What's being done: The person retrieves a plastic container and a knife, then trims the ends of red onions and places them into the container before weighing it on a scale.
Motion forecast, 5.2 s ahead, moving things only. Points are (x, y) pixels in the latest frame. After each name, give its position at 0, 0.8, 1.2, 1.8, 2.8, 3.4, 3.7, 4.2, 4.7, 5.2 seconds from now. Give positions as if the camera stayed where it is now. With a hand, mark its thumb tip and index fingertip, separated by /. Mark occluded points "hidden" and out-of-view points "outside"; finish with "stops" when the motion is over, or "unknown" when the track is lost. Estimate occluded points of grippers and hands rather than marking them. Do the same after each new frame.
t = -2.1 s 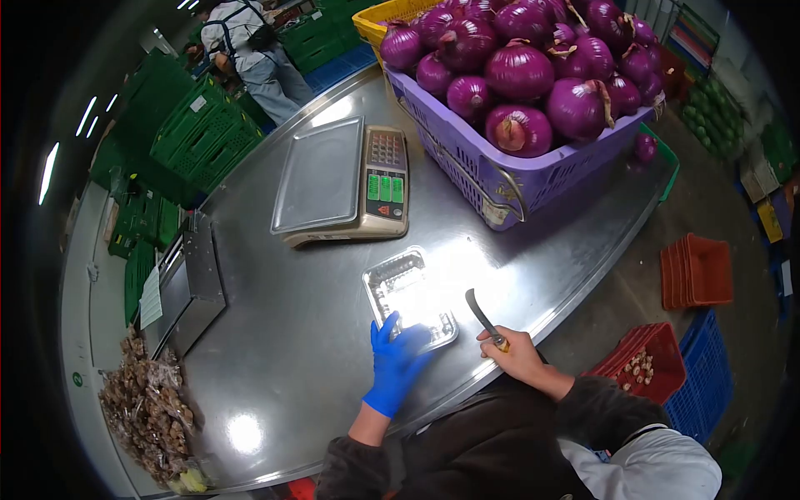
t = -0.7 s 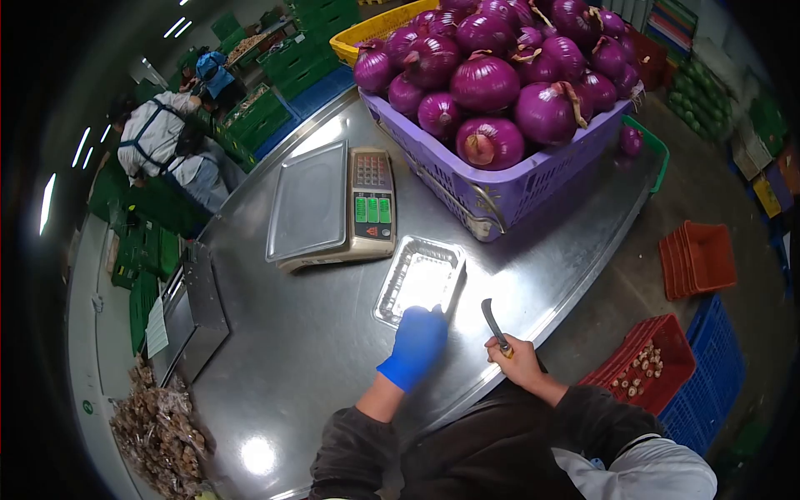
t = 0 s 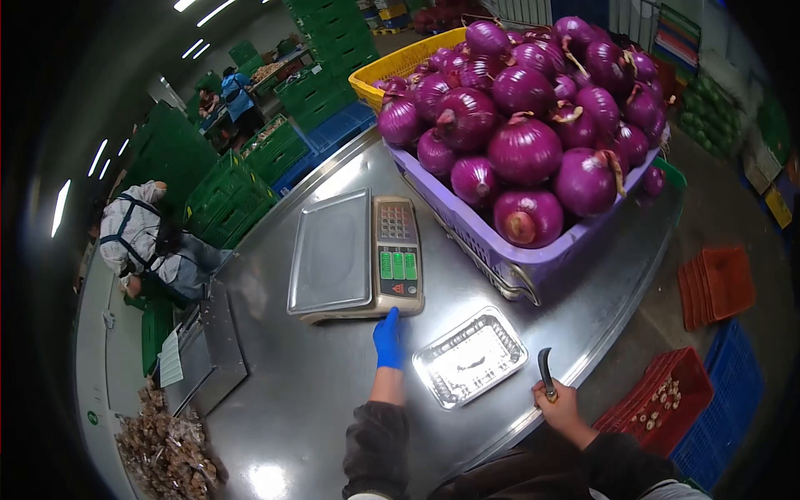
curved knife with yellow handle: (546, 377) (550, 375) (549, 378) (546, 378) (535, 392) (540, 385) (542, 376) (541, 376) (535, 379) (532, 384)
stack of clear plastic trays: (470, 357) (470, 357) (470, 357) (470, 357) (470, 357) (464, 345) (446, 318) (447, 318) (450, 315) (458, 312)
digital weighing scale: (355, 256) (350, 259) (355, 291) (356, 264) stops
left hand: (393, 314)/(392, 312) (394, 294)/(382, 299) (377, 349)/(359, 345) (349, 327)/(330, 319) (431, 279)/(420, 258) (466, 386)/(468, 374) (463, 353)/(458, 342) stops

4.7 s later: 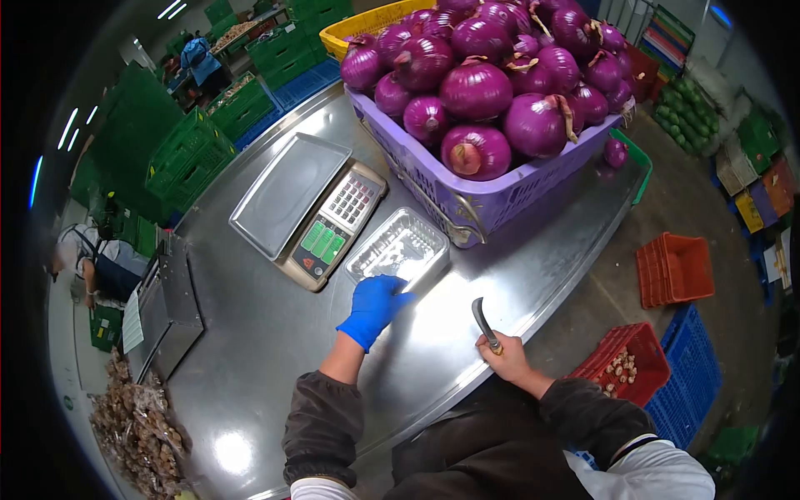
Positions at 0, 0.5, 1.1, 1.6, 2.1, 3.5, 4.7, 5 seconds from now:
curved knife with yellow handle: (485, 327) (482, 332) (482, 331) (481, 335) (476, 334) (479, 326) (444, 390) (461, 376)
single clear plastic tray: hidden hidden (398, 248) (301, 349) hidden (305, 351) stops
red onion with dry stem: (484, 35) (484, 35) (484, 35) (484, 35) (484, 35) (393, 344) (434, 395) (446, 390)
left hand: (414, 297)/(403, 286) (408, 294)/(402, 287) (401, 283)/(396, 282) (310, 370)/(303, 366) (412, 128)/(386, 64) (404, 351)/(379, 315) (443, 421)/(436, 369) (455, 421)/(451, 366)
right hand: (481, 345)/(481, 344) (482, 348)/(481, 345) (481, 348)/(480, 345) (479, 351)/(479, 347) (476, 355)/(474, 349) (501, 346)/(492, 330) (477, 391)/(483, 377) (493, 383)/(496, 371)

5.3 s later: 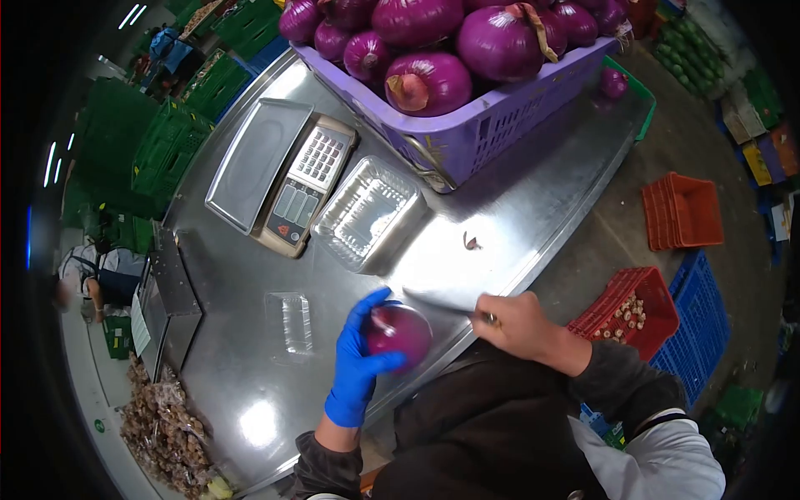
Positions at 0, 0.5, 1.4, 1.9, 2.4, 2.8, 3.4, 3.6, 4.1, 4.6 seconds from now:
curved knife with yellow handle: (454, 307) (405, 347) (493, 266) (403, 348) (445, 303) (464, 272) (460, 307) (474, 304) (652, 112) (639, 77)
red onion with dry stem: (398, 336) (388, 335) (400, 350) (398, 344) (386, 357) (380, 344) (294, 348) (288, 347) (288, 333) (289, 313)
left hand: (405, 359)/(388, 299) (337, 334)/(384, 311) (366, 330)/(418, 312) (344, 340)/(393, 315) (342, 344)/(392, 320) (333, 340)/(369, 318) (298, 336)/(275, 332) (296, 337)/(272, 335) (316, 299)/(282, 306) (351, 258)/(321, 259)
right hand: (474, 329)/(482, 318) (432, 357)/(458, 327) (496, 296)/(517, 292) (426, 354)/(459, 331) (458, 324)/(490, 310) (473, 291)/(490, 287) (463, 327)/(468, 316) (473, 318)/(477, 311) (632, 106)/(636, 108) (628, 82)/(630, 84)

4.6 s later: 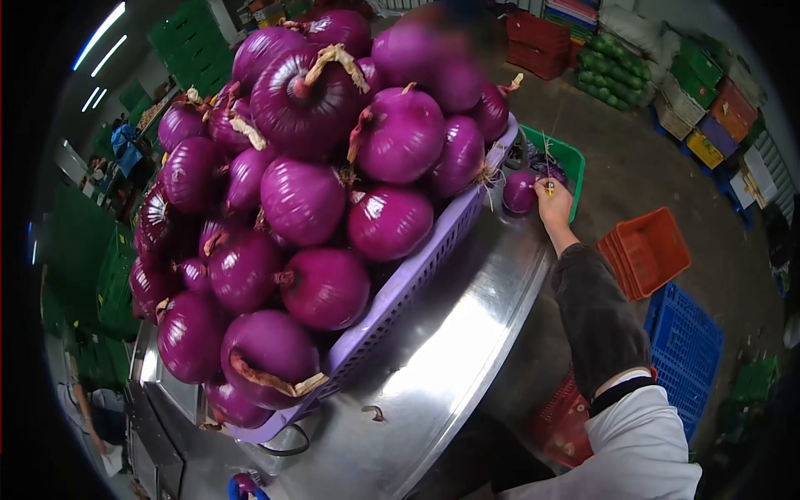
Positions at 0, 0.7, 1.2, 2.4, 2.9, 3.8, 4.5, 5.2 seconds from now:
curved knife with yellow handle: (549, 172) (350, 496) outside outside outside outside (338, 497) (376, 482)
medium red onion: (521, 191) outside outside outside outside outside outside (173, 399)
left hand: (256, 485)/(239, 482) outside/(331, 496) outside outside outside outside outside (180, 385)/(156, 384)
right hand: (535, 186)/(538, 185) outside outside outside outside outside outside (374, 492)/(381, 491)

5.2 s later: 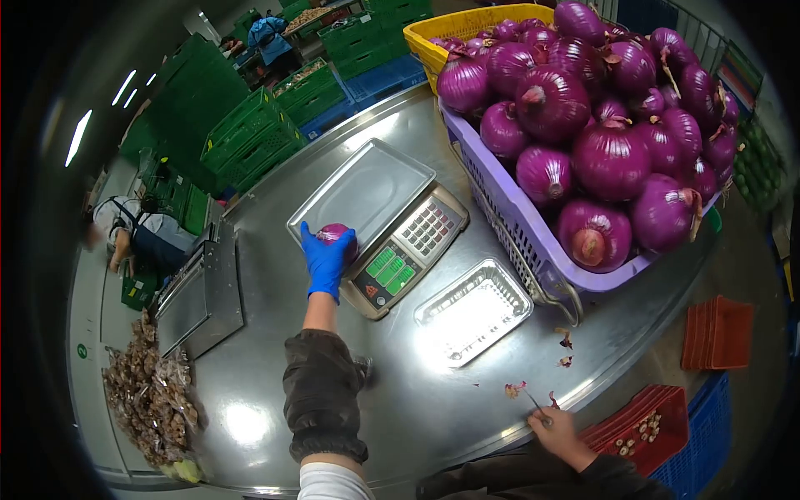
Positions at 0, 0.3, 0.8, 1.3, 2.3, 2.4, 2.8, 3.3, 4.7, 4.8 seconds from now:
curved knife with yellow handle: (538, 407) (544, 424) (543, 422) (540, 415) (542, 410) (542, 410) (547, 413) (548, 418) (534, 418) (534, 420)
single clear plastic tray: (359, 377) (359, 377) (359, 377) (359, 377) (359, 377) (359, 377) (317, 353) (250, 262) stops
red onion with dry stem: (347, 378) (347, 378) (347, 378) (347, 378) (347, 378) (347, 378) (327, 346) (255, 259) stops
medium red onion: (335, 242) (339, 242) (343, 242) (303, 378) (333, 365) (335, 370) (302, 359) (240, 263) stops
left hand: (347, 234)/(301, 222) (323, 253)/(270, 226) (361, 264)/(352, 209) (321, 391)/(293, 353) (357, 376)/(327, 345) (357, 378)/(324, 347) (322, 367)/(318, 343) (292, 290)/(267, 273) (456, 352)/(463, 340) (458, 353)/(463, 339)

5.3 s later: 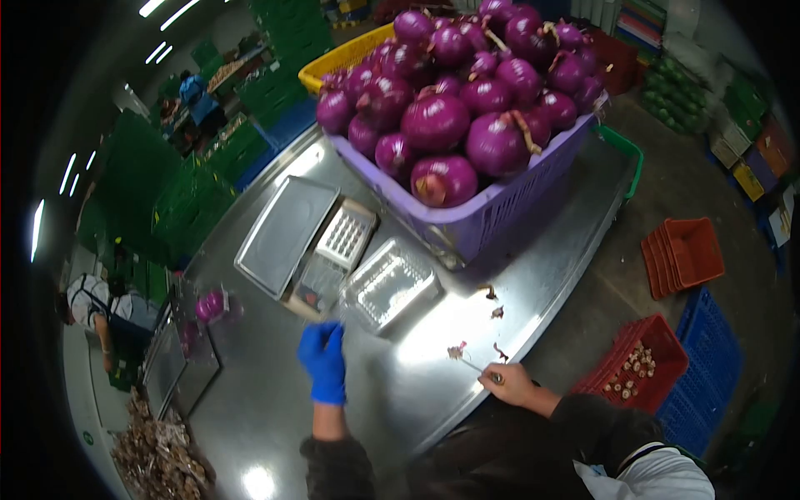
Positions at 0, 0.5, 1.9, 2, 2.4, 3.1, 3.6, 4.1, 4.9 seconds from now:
curved knife with yellow handle: (482, 371) (478, 369) (475, 346) (454, 357) (435, 374) (424, 426) (473, 375) (427, 394) (418, 364)
single clear plastic tray: (324, 292) (322, 377) stops
large red onion: (435, 122) (435, 122) (389, 369) (397, 382) (420, 408) (411, 425) (416, 428) (429, 416) (419, 401)
left hand: (339, 331)/(335, 332) (313, 339)/(309, 337) (370, 382)/(370, 335) (386, 402)/(381, 347) (408, 420)/(413, 376) (392, 432)/(416, 388) (411, 448)/(416, 390) (439, 443)/(419, 377) (420, 413)/(406, 366)
right hand: (480, 380)/(485, 379) (477, 381)/(481, 377) (472, 367)/(475, 349) (454, 378)/(455, 349) (423, 386)/(427, 375) (447, 423)/(473, 397) (488, 388)/(495, 378) (451, 411)/(445, 394) (445, 374)/(443, 357)

